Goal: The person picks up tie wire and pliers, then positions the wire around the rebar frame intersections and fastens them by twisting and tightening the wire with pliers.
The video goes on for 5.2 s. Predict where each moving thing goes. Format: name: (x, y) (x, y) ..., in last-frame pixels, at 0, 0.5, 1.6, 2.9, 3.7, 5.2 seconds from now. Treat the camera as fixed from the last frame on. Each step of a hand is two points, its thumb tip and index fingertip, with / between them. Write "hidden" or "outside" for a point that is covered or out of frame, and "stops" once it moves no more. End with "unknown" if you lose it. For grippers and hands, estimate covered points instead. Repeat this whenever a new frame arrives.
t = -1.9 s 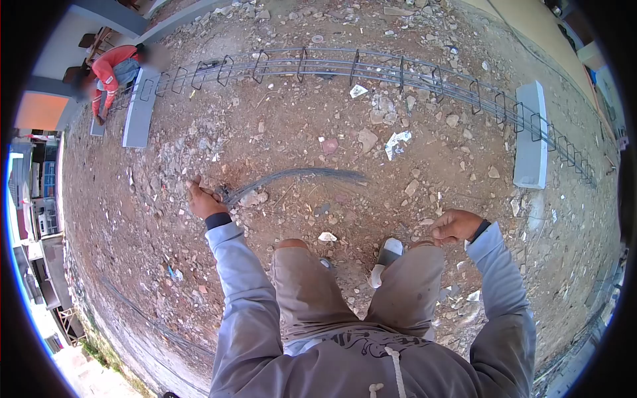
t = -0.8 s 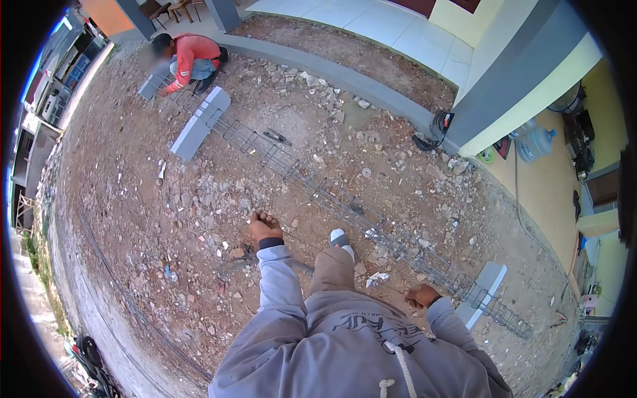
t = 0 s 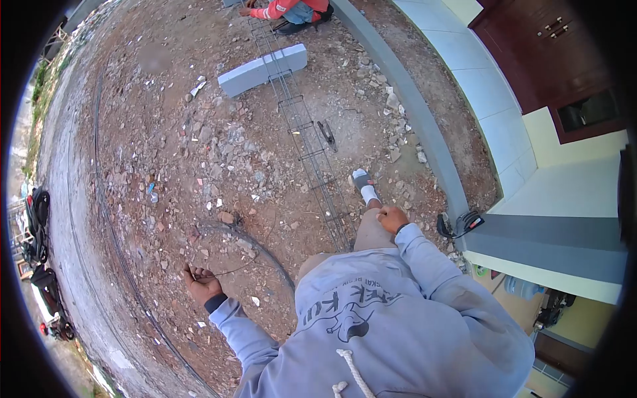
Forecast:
black pliers: (326, 134) (326, 134) (341, 139) (415, 381) (416, 396) outside
thin tie wire: (227, 272) hidden hidden (508, 320) (488, 370) outside
left hand: (181, 271)/(183, 264) (318, 147)/(321, 153) (356, 193)/(362, 193) (503, 339)/(499, 338) (485, 378)/(484, 377) outside
right hand: (377, 215)/(381, 214) (344, 128)/(344, 131) (344, 132)/(342, 130) (466, 394)/(454, 397) outside outside

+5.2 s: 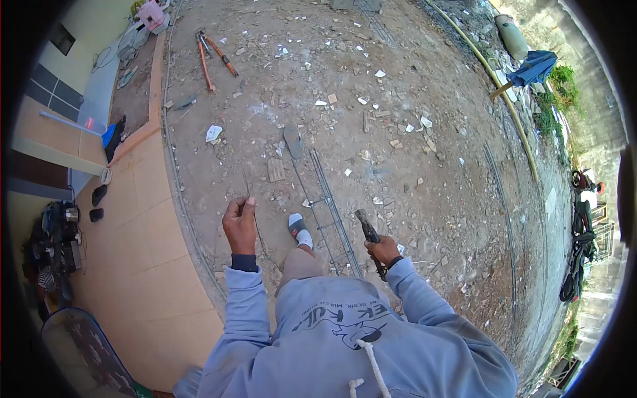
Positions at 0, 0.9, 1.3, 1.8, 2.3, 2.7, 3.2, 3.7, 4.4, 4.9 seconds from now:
black pliers: (371, 237) (355, 145) (344, 145) stops
thin tie wire: (257, 231) (331, 108) (380, 120) (382, 162) (362, 165) (322, 183) (320, 185) (341, 181) hidden hidden
long rebar frame: (333, 224) (333, 224) (333, 224) (333, 224) (333, 224) (333, 224) (336, 234) (347, 252) stops
left hand: (252, 202)/(251, 204) (291, 108)/(292, 115) (364, 122)/(364, 125) (400, 208)/(398, 212) (427, 210)/(428, 213) (326, 200)/(326, 201) (323, 199)/(324, 204) (328, 197)/(328, 201) (327, 190)/(325, 192) (329, 190)/(328, 192)
right hand: (366, 243)/(369, 246) (368, 120)/(369, 118) (369, 114)/(362, 120) (391, 150)/(390, 148) (366, 165)/(366, 164) (327, 183)/(329, 184) (324, 187)/(326, 187) (327, 185)/(327, 185) stops

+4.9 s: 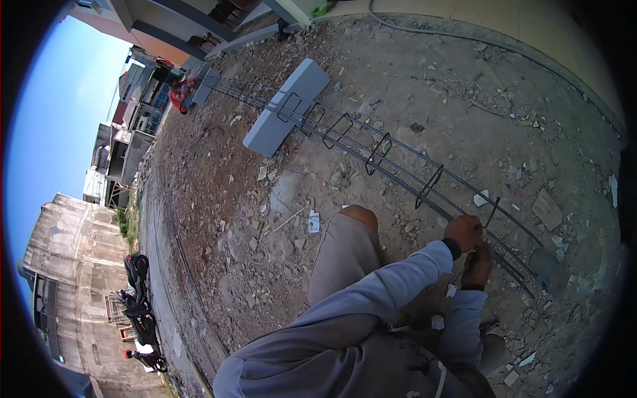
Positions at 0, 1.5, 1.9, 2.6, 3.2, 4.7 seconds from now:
thin tie wire: hidden hidden hidden (464, 262) (478, 248) (486, 262)
long rebar frame: (378, 154) (379, 159) (382, 158) (400, 167) (412, 176) (405, 171)
left hand: (478, 231)/(476, 229) (447, 223)/(444, 219) (457, 206)/(451, 203) (471, 224)/(467, 221) (480, 240)/(474, 238) (472, 249)/(465, 247)
right hand: (478, 243)/(480, 243) (481, 250)/(479, 250) (480, 251)/(478, 251) (479, 244)/(480, 248) (477, 248)/(473, 252) (488, 276)/(495, 273)

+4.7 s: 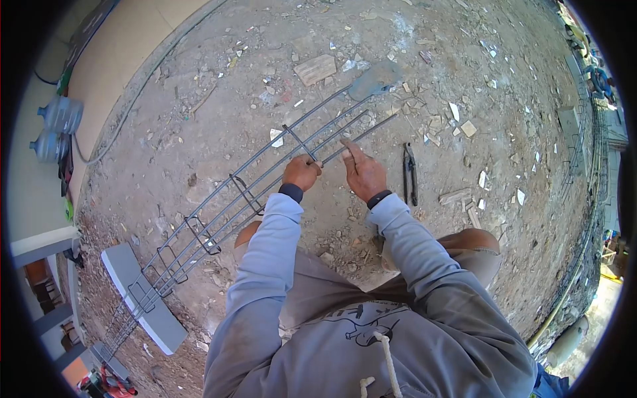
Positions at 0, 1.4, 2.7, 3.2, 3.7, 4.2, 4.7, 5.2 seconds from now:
thin tie wire: (333, 151) (332, 166) (317, 155) (314, 155) (317, 160) stops
left hand: (317, 163)/(314, 170) (314, 156)/(315, 163) (312, 156)/(313, 151) (305, 148)/(309, 151) (314, 160)/(310, 159) (315, 173)/(314, 162) stops
right hand: (346, 154)/(346, 145) (341, 185)/(336, 175) (317, 164)/(317, 162) (315, 159)/(316, 157) (321, 163)/(323, 166) (320, 164)/(323, 173) stops

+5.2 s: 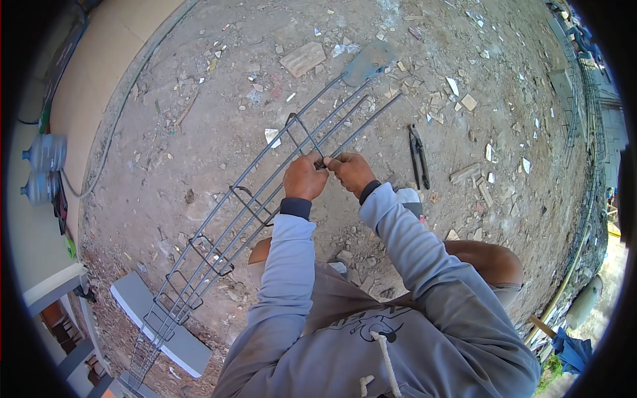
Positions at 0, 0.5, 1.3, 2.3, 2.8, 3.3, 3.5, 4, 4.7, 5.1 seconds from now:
thin tie wire: (324, 162) (322, 162) (319, 162) (326, 167) (328, 167) (329, 166) (326, 163) (324, 162) (327, 167) (333, 177)
left hand: (326, 170)/(320, 165) (320, 166)/(315, 159) (322, 167)/(309, 163) (318, 164)/(319, 166) (323, 163)/(325, 165) (320, 161)/(319, 160) (318, 166)/(319, 161) (310, 169)/(320, 159) (326, 162)/(327, 170) (326, 161)/(325, 168)
right hand: (326, 159)/(331, 171) (324, 153)/(319, 167) (324, 158)/(328, 165) (327, 164)/(328, 170) (331, 167)/(332, 177) (332, 167)/(332, 171) (329, 162)/(329, 167) (325, 166)/(328, 174) (335, 163)/(327, 176) (338, 191)/(340, 190)

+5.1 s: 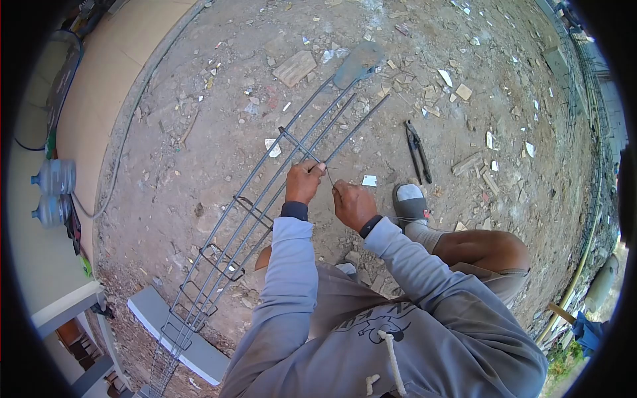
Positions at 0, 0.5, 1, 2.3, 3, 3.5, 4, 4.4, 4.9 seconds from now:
black pliers: (416, 151) (416, 151) (416, 151) (360, 160) (361, 164) (357, 198) (358, 204) (355, 196) (348, 183)
thin tie wire: (330, 179) (334, 163) (347, 181) (334, 183) (335, 181) (326, 168) (323, 168) (318, 163) (312, 159)
long rebar frame: (239, 233) (239, 235) (247, 222) (233, 232) (234, 231) (239, 231) (238, 226) stops
left hand: (322, 165)/(323, 171) (321, 165)/(322, 171) (319, 161)/(319, 167) (316, 162)/(315, 161) (315, 161)/(315, 161) (320, 165)/(319, 164) (327, 169)/(335, 185) (339, 164)/(342, 161) (332, 157)/(336, 158)
right hand: (336, 192)/(338, 191) (343, 157)/(349, 162) (381, 156)/(386, 156) (387, 180)/(379, 155) (381, 176)/(373, 155) (360, 205)/(364, 216) (356, 193)/(356, 216) (351, 203)/(362, 208) (359, 204)/(371, 203)

